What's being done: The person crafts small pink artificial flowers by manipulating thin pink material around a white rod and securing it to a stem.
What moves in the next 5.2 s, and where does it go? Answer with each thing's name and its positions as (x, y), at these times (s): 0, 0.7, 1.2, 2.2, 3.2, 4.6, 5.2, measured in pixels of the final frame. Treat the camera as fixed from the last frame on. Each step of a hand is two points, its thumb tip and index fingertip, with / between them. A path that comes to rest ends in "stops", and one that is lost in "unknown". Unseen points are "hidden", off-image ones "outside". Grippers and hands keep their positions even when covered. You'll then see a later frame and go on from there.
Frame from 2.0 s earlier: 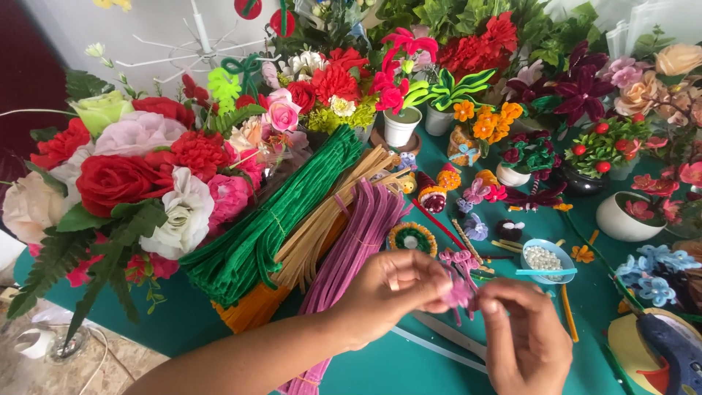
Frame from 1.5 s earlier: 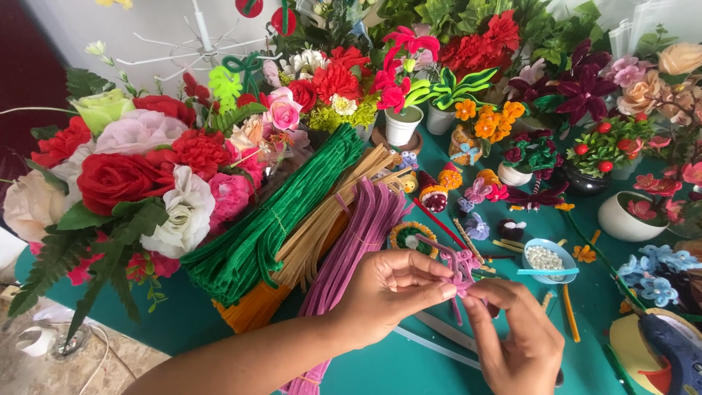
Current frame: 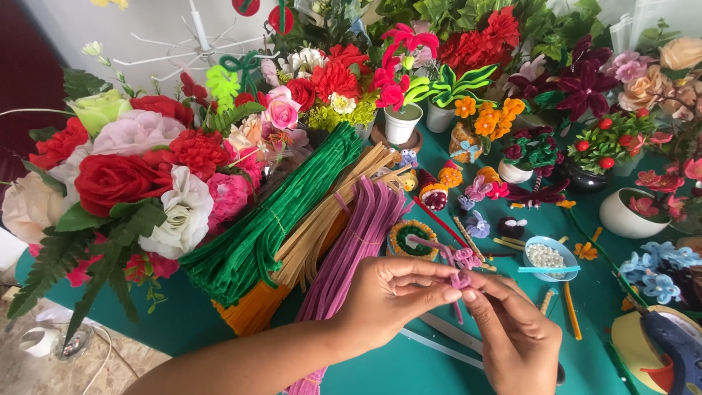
small pink pipe-cleaner flower: (458, 280) (455, 288) (454, 283) (470, 322) (465, 328) (469, 311) (466, 300)
left hand: (456, 299)/(460, 271) (456, 302)/(456, 286) (444, 282)/(450, 268) (455, 319)/(464, 307) (454, 322)/(449, 313) (455, 313)/(461, 298) (453, 305)/(454, 300)
right hand: (464, 297)/(464, 273) (464, 300)/(458, 288) (466, 295)/(462, 277) (483, 310)/(466, 306) (473, 313)/(462, 311) (480, 309)/(471, 305) (474, 307)/(477, 301)

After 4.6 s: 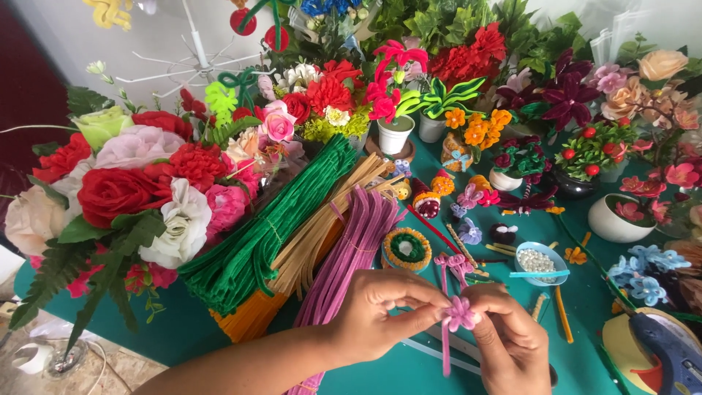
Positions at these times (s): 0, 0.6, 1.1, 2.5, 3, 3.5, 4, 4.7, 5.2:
small pink pipe-cleaner flower: (458, 314) (456, 303) (449, 292) (464, 295) (456, 296) (458, 325) (461, 294) (438, 283) (443, 287)
left hand: (444, 316)/(450, 301) (443, 307)/(442, 302) (436, 299)/(433, 296) (443, 308)/(441, 284) (442, 299)/(445, 290) (446, 315)/(455, 309) (433, 283)/(443, 266) (434, 296)/(442, 257) (435, 303)/(446, 259)
right hand: (470, 312)/(461, 308) (464, 309)/(467, 304) (455, 313)/(457, 313) (462, 305)/(467, 306) (452, 310)/(456, 306) (475, 309)/(463, 298) (476, 300)/(475, 295) (455, 304)/(449, 283) (451, 304)/(451, 285)

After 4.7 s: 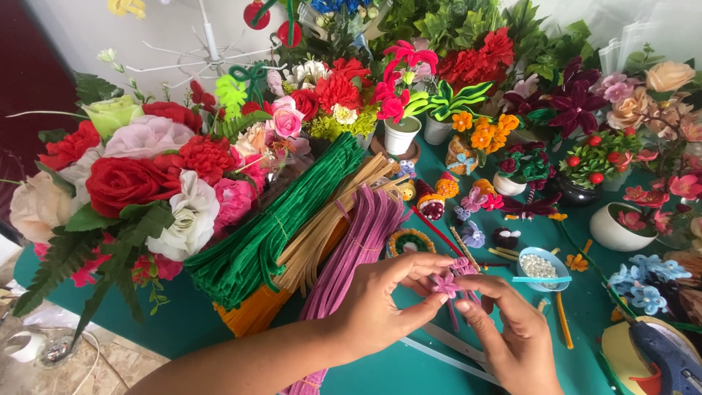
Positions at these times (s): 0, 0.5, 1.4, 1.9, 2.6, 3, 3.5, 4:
small pink pipe-cleaner flower: (445, 285) (449, 289) (445, 291) (449, 288) (464, 281) (455, 290) (449, 270) (442, 268)
left hand: (441, 297)/(451, 259) (443, 305)/(455, 261) (436, 297)/(446, 253) (441, 297)/(448, 255) (451, 306)/(455, 262) (451, 304)/(461, 274) (436, 273)/(447, 262) (442, 289)/(446, 279)
right hand: (461, 306)/(455, 285) (455, 307)/(456, 287) (548, 277)/(543, 264) (455, 310)/(455, 291) (463, 303)/(469, 305) (453, 307)/(457, 298) (465, 290)/(444, 287) (450, 300)/(436, 289)

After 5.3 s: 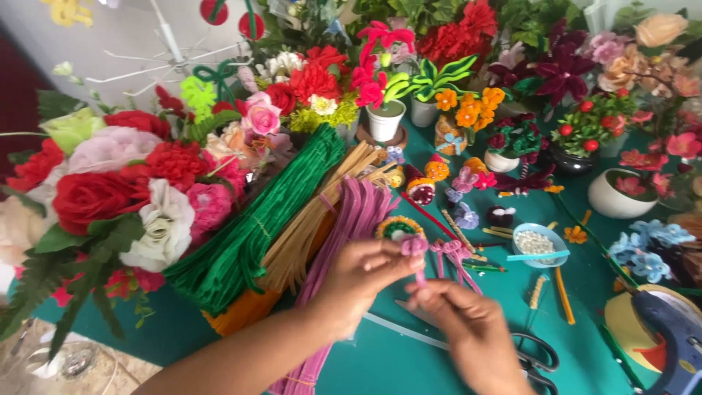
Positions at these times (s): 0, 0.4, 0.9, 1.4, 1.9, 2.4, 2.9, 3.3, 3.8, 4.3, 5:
small pink pipe-cleaner flower: (415, 248) (466, 247) (459, 250) stops
single pink pipe cleaner: hidden hidden hidden (338, 279) (429, 319) (514, 243) (457, 298) (491, 292) (480, 281) (471, 311) (435, 336)
translucent white glue stick rod: (439, 343) (439, 343) (439, 343) (439, 343) (439, 343) (439, 343) (439, 343) (439, 343) (451, 350) (445, 364) (509, 365)
left hand: (418, 269)/(420, 258) (361, 206)/(376, 189) (338, 249)/(355, 248) (337, 277)/(336, 267) (344, 291)/(342, 270) (406, 274)/(429, 228) (421, 299)/(433, 295) (423, 311)/(429, 298) (388, 326)/(393, 335) (420, 345)/(427, 352) (435, 330)/(440, 358)
right hand: (420, 297)/(404, 289) (480, 275)/(483, 259) (359, 275)/(345, 269) (353, 288)/(340, 279) (434, 375)/(416, 374) (567, 257)/(565, 244) (480, 314)/(467, 282) (516, 310)/(494, 303) (482, 277)/(477, 282) (485, 318)/(473, 309) (459, 327)/(441, 325)

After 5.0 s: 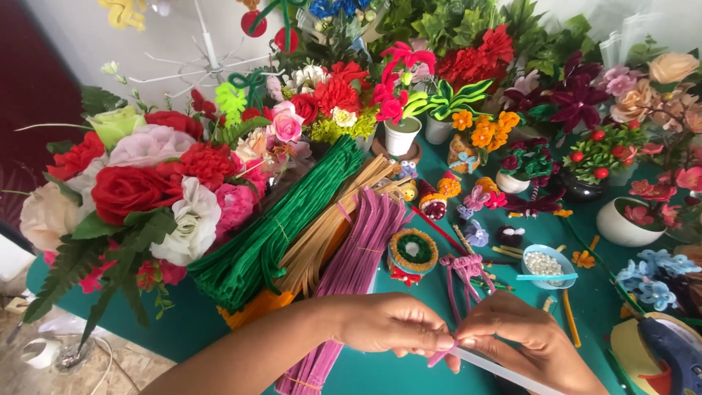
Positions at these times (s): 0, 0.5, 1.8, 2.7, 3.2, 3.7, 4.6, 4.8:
single pink pipe cleaner: (448, 348) (454, 326) (450, 334) (471, 358) (454, 301) (457, 358) (452, 299) (454, 310)
translucent white glue stick rod: (521, 380) (564, 359) (487, 360) (521, 386) (517, 309) (494, 389) (517, 305) (495, 322)
left hand: (449, 341)/(451, 369) (454, 329)/(455, 347) (443, 341)/(425, 333) (456, 349)/(477, 346) (443, 306)/(440, 299) (444, 360)/(442, 350) (442, 303)/(454, 290) (433, 312)/(446, 302)
right hand: (472, 340)/(453, 337) (474, 330)/(455, 315) (468, 341)/(456, 329) (481, 361)/(470, 356) (462, 325)/(457, 311) (477, 355)/(467, 355) (453, 332)/(453, 323) (471, 339)/(464, 320)

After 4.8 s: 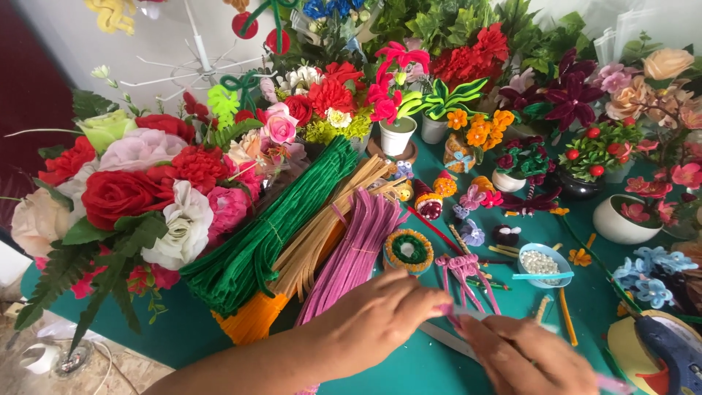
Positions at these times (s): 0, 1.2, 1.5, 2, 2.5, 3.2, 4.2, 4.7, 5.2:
single pink pipe cleaner: (448, 311) (447, 301) (448, 333) (456, 313) (448, 299) (448, 288) (456, 294) (448, 298) (452, 313)
translucent white glue stick rod: (488, 321) (506, 314) (478, 360) (549, 357) (505, 315) (548, 312) (522, 256) (490, 255) (541, 285)
left hand: (427, 312)/(439, 303) (431, 302)/(447, 293) (424, 321)/(445, 320) (436, 308)/(457, 300) (431, 302)/(445, 289) (434, 291)/(450, 281) (447, 305)/(462, 285) (445, 307)/(456, 293) (446, 315)/(459, 303)
right hand: (465, 339)/(458, 321) (451, 328)/(451, 325) (469, 344)/(459, 335) (468, 336)/(460, 321) (465, 323)/(458, 313) (456, 319)/(463, 300) (452, 311)/(461, 302) (451, 315)/(458, 299) (458, 318)/(458, 309)

